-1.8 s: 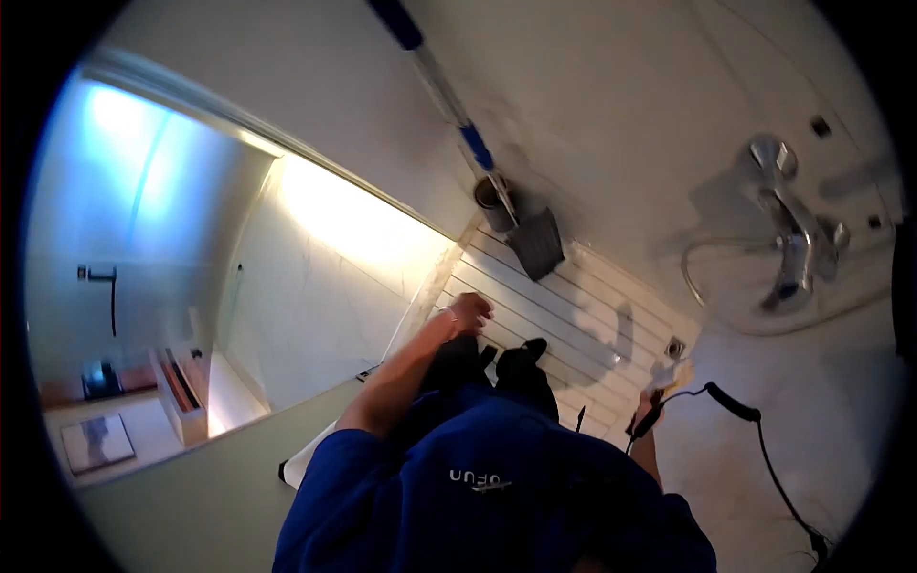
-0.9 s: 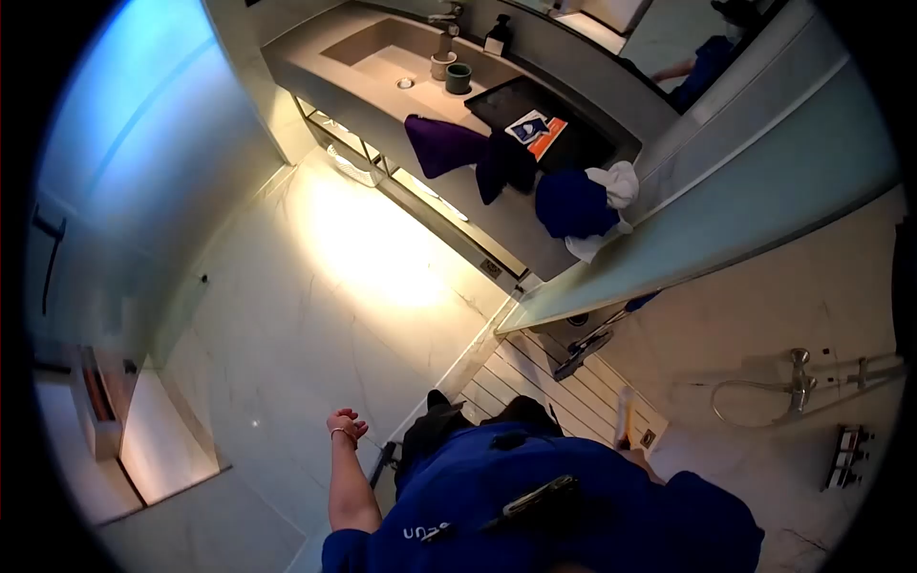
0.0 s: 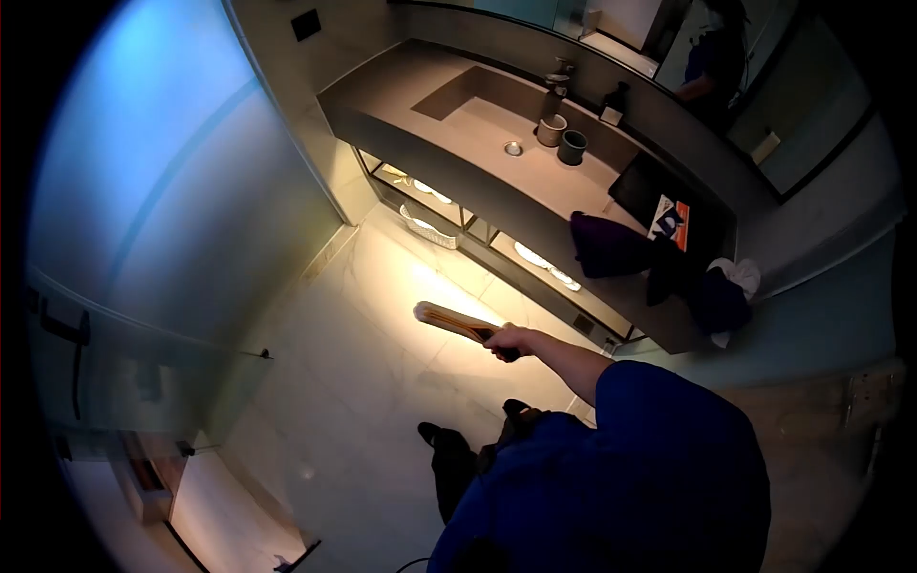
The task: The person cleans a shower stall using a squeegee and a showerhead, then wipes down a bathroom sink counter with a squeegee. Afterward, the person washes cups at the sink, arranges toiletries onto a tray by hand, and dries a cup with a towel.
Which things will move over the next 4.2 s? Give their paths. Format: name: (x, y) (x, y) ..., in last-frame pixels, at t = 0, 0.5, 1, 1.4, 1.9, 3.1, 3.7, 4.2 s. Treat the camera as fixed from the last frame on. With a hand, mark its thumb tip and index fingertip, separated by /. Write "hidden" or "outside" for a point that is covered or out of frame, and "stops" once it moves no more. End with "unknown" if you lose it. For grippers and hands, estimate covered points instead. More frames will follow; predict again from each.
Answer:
yellow and white squeegee with black handle: (458, 324) (353, 174) (412, 83) (389, 71) (459, 90) (468, 55) (405, 75) (381, 85)
left hand: (409, 535)/(420, 534) (315, 451)/(319, 447) (320, 332)/(323, 335) (319, 257)/(321, 262) (328, 215)/(329, 217) (324, 197)/(325, 199) (341, 113)/(346, 110) (378, 106)/(387, 102)
right hand: (484, 348)/(490, 348) (362, 205)/(373, 183) (423, 97)/(427, 88) (404, 72)/(401, 67) (491, 89)/(481, 86) (492, 50)/(487, 47) (417, 81)/(414, 74) (404, 83)/(399, 78)

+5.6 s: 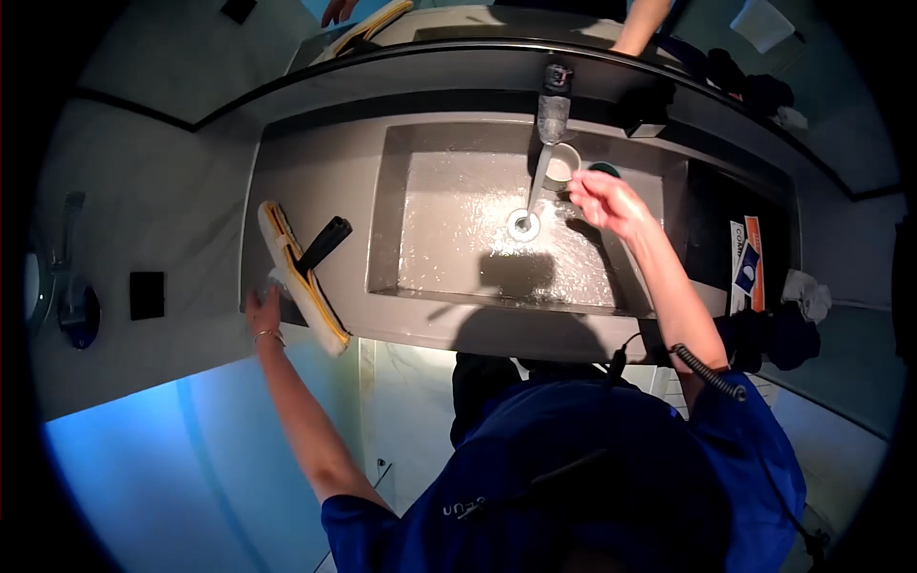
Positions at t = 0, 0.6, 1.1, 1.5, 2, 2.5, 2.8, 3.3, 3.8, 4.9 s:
white cup: (559, 165) (559, 165) (559, 165) (560, 166) (528, 199) (528, 215) (522, 205) (519, 205) (533, 207) (553, 200)
left hand: (273, 287)/(256, 285) (402, 325)/(380, 316) (423, 284)/(414, 260) (434, 254)/(436, 257) (504, 205)/(507, 211) (525, 190)/(545, 210) (520, 169)/(528, 179) (519, 175)/(541, 197) (521, 180)/(535, 192) (560, 198)/(548, 168)
right hand: (586, 178)/(574, 178) (541, 228)/(534, 232) (542, 237)/(536, 239) (557, 186)/(559, 182) (519, 216)/(526, 214) (518, 222)/(531, 228) (539, 183)/(526, 189) (544, 184)/(533, 199) (536, 191)/(533, 201) (587, 231)/(590, 217)

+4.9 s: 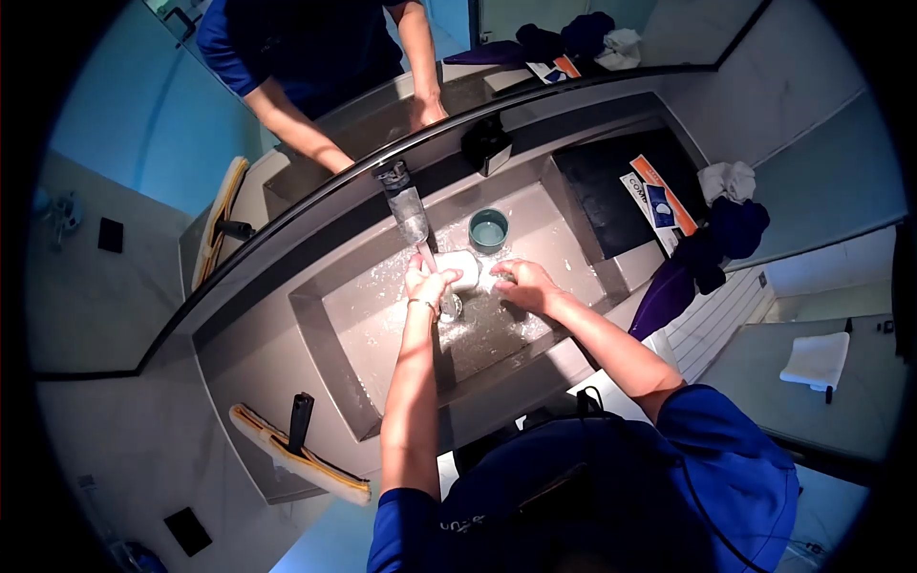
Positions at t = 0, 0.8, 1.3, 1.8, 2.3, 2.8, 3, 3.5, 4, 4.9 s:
white cup: (457, 271) (313, 270) (312, 254) stops
dark green cup: (487, 231) (444, 267) (436, 295) (435, 287) (445, 290) (442, 295) (432, 306) (288, 311) (257, 304) (273, 312)
chrome faucet lever: (393, 176) (393, 176) (393, 176) (393, 176) (393, 176) (393, 176) (393, 176) (393, 195) stops
purple towel: (676, 284) (676, 284) (676, 284) (676, 284) (676, 284) (676, 284) (676, 284) (676, 284) (676, 284) (731, 254)
left hand: (459, 272)/(435, 250) (316, 280)/(289, 244) (318, 267)/(296, 224) (441, 290)/(415, 266) (421, 275)/(426, 274) (418, 271)/(435, 282) (429, 289)/(406, 287) (307, 308)/(262, 292) (282, 291)/(237, 292) (560, 313)/(556, 281)
right hand: (499, 285)/(495, 269) (450, 298)/(450, 292) (428, 291)/(435, 295) (439, 284)/(427, 279) (432, 276)/(433, 288) (438, 272)/(441, 284) (436, 217)/(441, 202) (394, 219)/(385, 179) (666, 248)/(690, 216) (768, 190)/(754, 173)

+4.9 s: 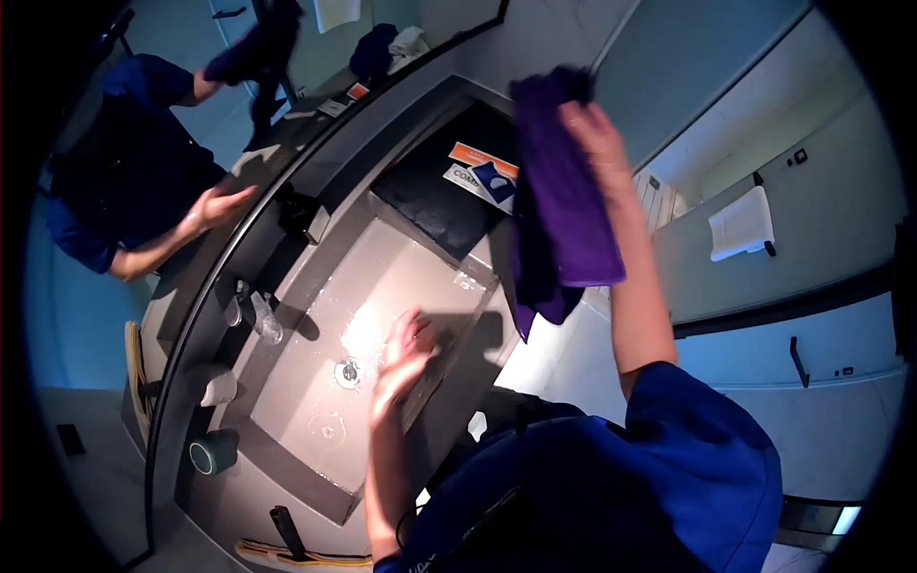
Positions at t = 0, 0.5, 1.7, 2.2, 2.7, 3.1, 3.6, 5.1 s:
purple towel: (562, 201) (458, 237) (466, 227) (489, 203) (493, 193) (509, 154) (530, 162) (493, 203)
blue and white comb packet: (476, 188) (476, 188) (476, 188) (489, 186) (551, 126) (572, 132) (560, 136) (512, 164)
orange toothbrush packet: (484, 160) (484, 160) (484, 160) (479, 158) (556, 105) (575, 111) (559, 112) (522, 123)
small blue sachet: (493, 180) (493, 180) (493, 180) (484, 170) (562, 110) (582, 118) (568, 117) (533, 111)
left hand: (429, 339)/(414, 311) (463, 260)/(429, 243) (454, 246)/(423, 240) (470, 231)/(446, 196) (489, 220)/(472, 184) (501, 151)/(491, 121) (513, 176)/(529, 157) (494, 243)/(480, 212)
right hand: (565, 115)/(551, 105) (427, 216)/(415, 202) (442, 221)/(430, 207) (491, 185)/(499, 164) (552, 120)/(551, 114) (571, 129)/(569, 122) (558, 130)/(561, 120) (511, 132)/(508, 130)

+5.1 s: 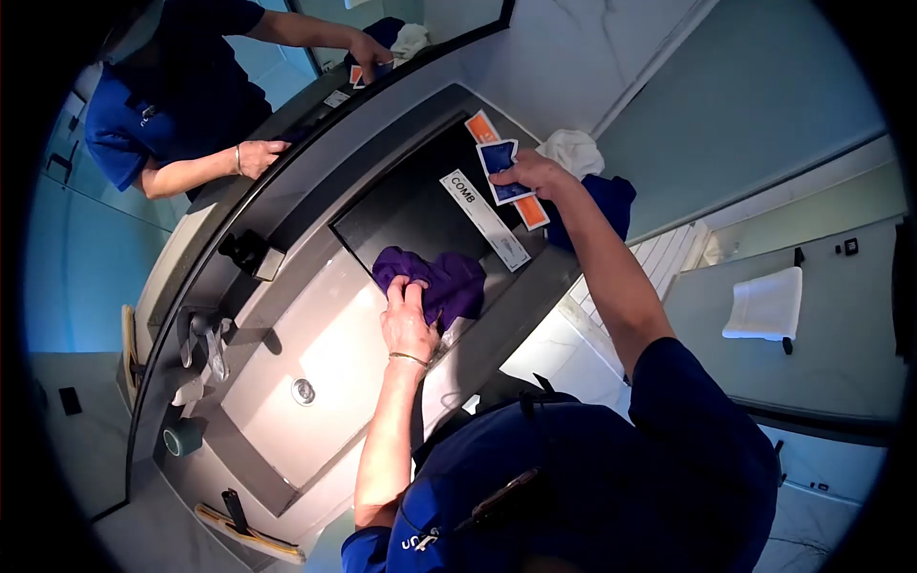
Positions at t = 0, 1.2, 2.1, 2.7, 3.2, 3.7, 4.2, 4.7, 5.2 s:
purple towel: (433, 284) (434, 282) (429, 285) (432, 281) (416, 314) (483, 305) (592, 222) (447, 105) (385, 227)
black rectangular tray: (433, 218) (433, 218) (433, 218) (433, 218) (433, 218) (433, 218) (418, 238) (370, 348) (334, 384)
blue and white comb packet: (484, 219) (482, 220) (413, 240) (457, 235) stops
orange toothbrush packet: (506, 169) (480, 193) (480, 193) (474, 183) (426, 214) (420, 301) stops
small blue sachet: (503, 170) (449, 198) stops
left hand: (436, 319)/(423, 285) (435, 318)/(424, 284) (437, 319)/(424, 284) (437, 316)/(423, 281) (421, 327)/(404, 297) (361, 276)/(365, 280) (353, 290)/(355, 297) (314, 446)/(306, 435) (295, 481)/(288, 473)
right hand: (488, 181)/(491, 173) (478, 220)/(482, 208) (422, 231)/(413, 220) (480, 200)/(485, 186) (437, 224)/(442, 201) (489, 282)/(452, 270) (577, 203)/(561, 193) (425, 129)/(448, 91) (391, 219)/(382, 200)

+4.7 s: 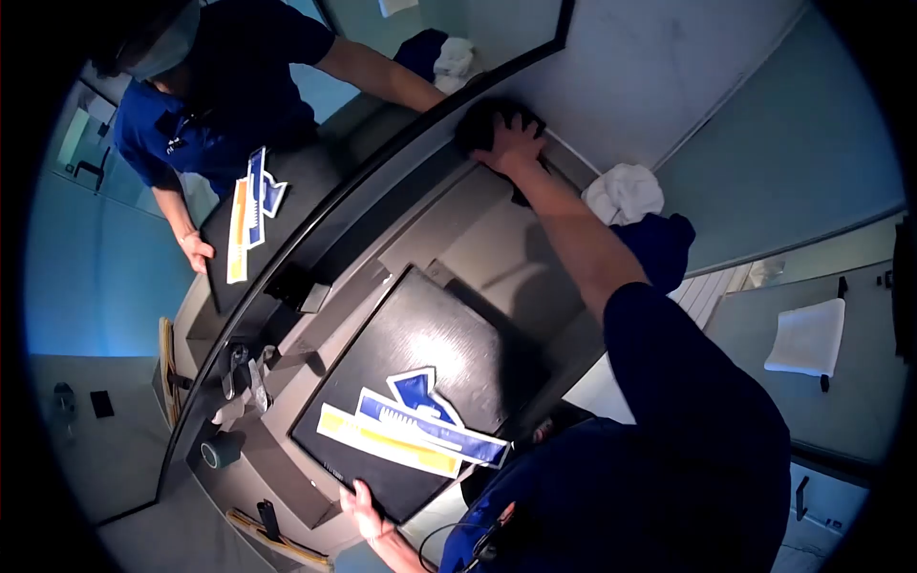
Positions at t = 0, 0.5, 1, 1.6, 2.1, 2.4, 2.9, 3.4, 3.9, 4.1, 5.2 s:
purple towel: (500, 132) (436, 273) (511, 318) (432, 335) (360, 348) (384, 372) (473, 421) (482, 413) (574, 272) (542, 254) hidden
black rectangular tray: (418, 394) (381, 427) (385, 413) (436, 355) (502, 327) (492, 327) (475, 297) (489, 271) (440, 364) (417, 385) (601, 317)
left hand: (357, 479)/(348, 466) (335, 509)/(329, 499) (320, 498)/(313, 481) (347, 442)/(346, 422) (413, 398)/(413, 385) (402, 371)/(417, 372) (404, 353)/(413, 356) (414, 341)/(417, 330) (351, 438)/(355, 427) (336, 451)/(340, 441) (551, 461)/(560, 446)
right hand: (477, 159)/(500, 115) (443, 266)/(433, 243) (465, 344)/(453, 332) (515, 359)/(508, 331) (459, 379)/(438, 379) (440, 378)/(417, 388) (489, 377)/(461, 384) (506, 363)/(480, 365) (604, 245)/(570, 240) (560, 238)/(537, 236) unknown

